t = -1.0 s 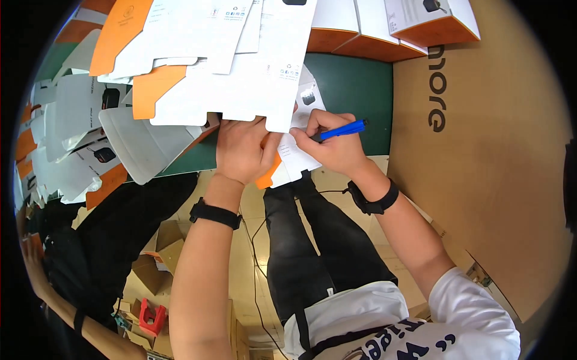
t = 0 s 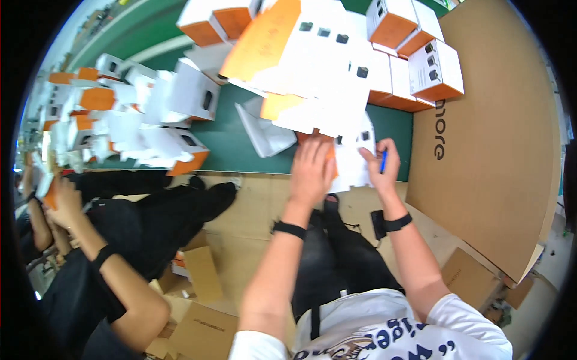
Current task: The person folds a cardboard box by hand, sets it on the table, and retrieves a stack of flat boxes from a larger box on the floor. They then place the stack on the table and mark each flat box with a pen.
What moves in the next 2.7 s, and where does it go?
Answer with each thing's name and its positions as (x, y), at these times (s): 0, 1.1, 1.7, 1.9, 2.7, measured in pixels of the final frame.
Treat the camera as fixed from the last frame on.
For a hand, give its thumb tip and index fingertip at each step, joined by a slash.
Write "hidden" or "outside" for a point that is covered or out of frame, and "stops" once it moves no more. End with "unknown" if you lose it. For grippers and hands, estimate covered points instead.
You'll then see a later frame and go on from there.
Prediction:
blue pen: (383, 161) (373, 163) (376, 165) (392, 154) (443, 141)
left hand: (325, 161)/(322, 144) (320, 177)/(315, 159) (318, 174)/(320, 150) (327, 175)/(320, 145) (319, 170)/(317, 148)
right hand: (360, 149)/(376, 152) (341, 161)/(355, 166) (352, 144)/(364, 146) (360, 145)/(375, 143) (404, 109)/(392, 112)

